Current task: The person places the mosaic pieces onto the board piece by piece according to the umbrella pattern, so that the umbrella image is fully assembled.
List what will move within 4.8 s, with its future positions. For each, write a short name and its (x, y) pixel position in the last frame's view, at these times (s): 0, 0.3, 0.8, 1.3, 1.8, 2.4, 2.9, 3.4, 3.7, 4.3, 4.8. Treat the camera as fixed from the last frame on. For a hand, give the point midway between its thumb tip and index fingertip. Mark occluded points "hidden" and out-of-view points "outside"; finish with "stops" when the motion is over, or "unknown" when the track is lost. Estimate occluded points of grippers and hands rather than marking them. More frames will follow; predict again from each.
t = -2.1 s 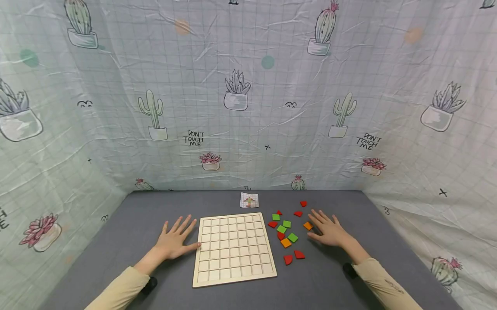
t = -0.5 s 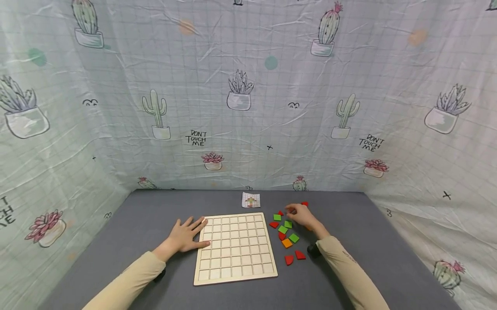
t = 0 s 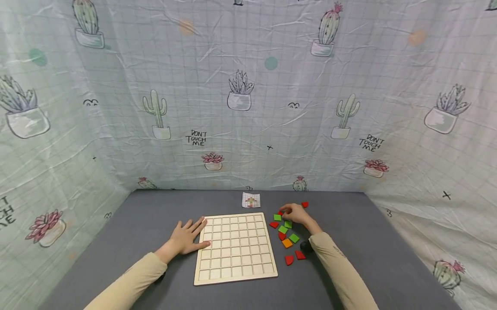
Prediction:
red triangle tile: (280, 213) (281, 214) (282, 215) (282, 213) (274, 215) (249, 225) (236, 228) stops
right hand: (281, 215) (280, 216) (282, 217) (282, 215) (272, 216) (248, 225) (235, 228) stops

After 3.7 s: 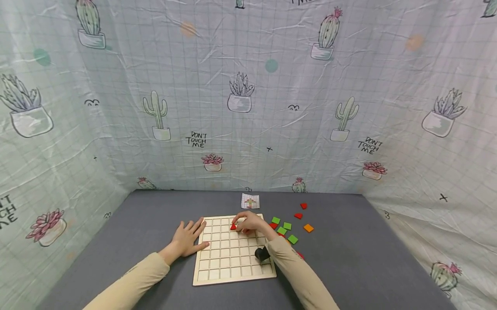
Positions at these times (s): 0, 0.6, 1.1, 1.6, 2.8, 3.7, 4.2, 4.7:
right hand: (232, 228) (232, 228) (232, 228) (235, 226) (271, 232) (287, 256) (297, 258) (294, 255)

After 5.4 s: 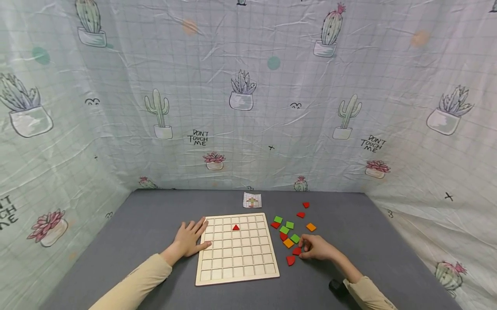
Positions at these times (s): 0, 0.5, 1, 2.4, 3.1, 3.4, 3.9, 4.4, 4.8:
red quarter-circle tile: (297, 251) (291, 245) (274, 243) (230, 236) stops
right hand: (298, 254) (291, 247) (276, 245) (232, 238) (228, 236) (229, 236) (227, 237) (228, 234) (235, 231)

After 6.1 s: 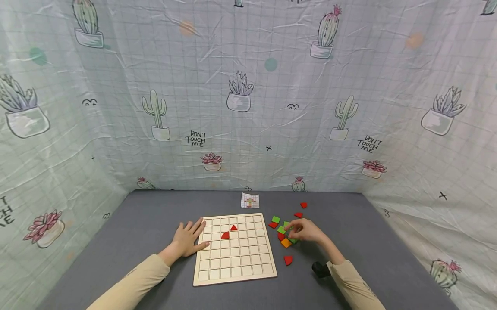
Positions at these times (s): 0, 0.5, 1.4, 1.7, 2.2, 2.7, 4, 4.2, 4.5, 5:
green square tile: (294, 240) (294, 240) (294, 239) (294, 238) (293, 237) (287, 235) (245, 235) (241, 234) (236, 234) (235, 233)
right hand: (286, 234) (294, 239) (295, 241) (296, 240) (294, 239) (289, 238) (247, 237) (242, 237) (238, 236) (235, 235)

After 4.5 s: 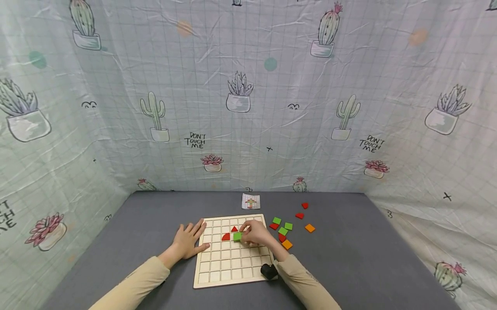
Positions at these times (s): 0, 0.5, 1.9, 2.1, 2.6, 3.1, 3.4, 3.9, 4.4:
right hand: (239, 238) (236, 237) (243, 232) (251, 230) (275, 224) (300, 214) (307, 211) (307, 206) (303, 207)

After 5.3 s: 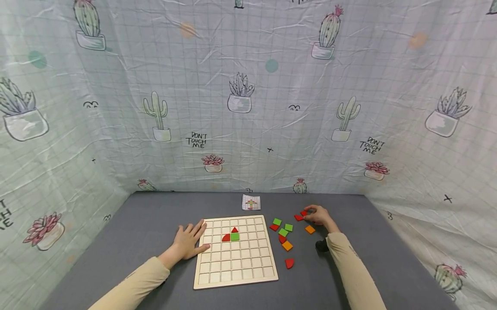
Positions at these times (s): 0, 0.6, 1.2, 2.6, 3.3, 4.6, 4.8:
red quarter-circle tile: (304, 213) (305, 214) (304, 216) (257, 234) (243, 236) stops
right hand: (304, 216) (304, 216) (303, 217) (255, 236) (242, 237) stops

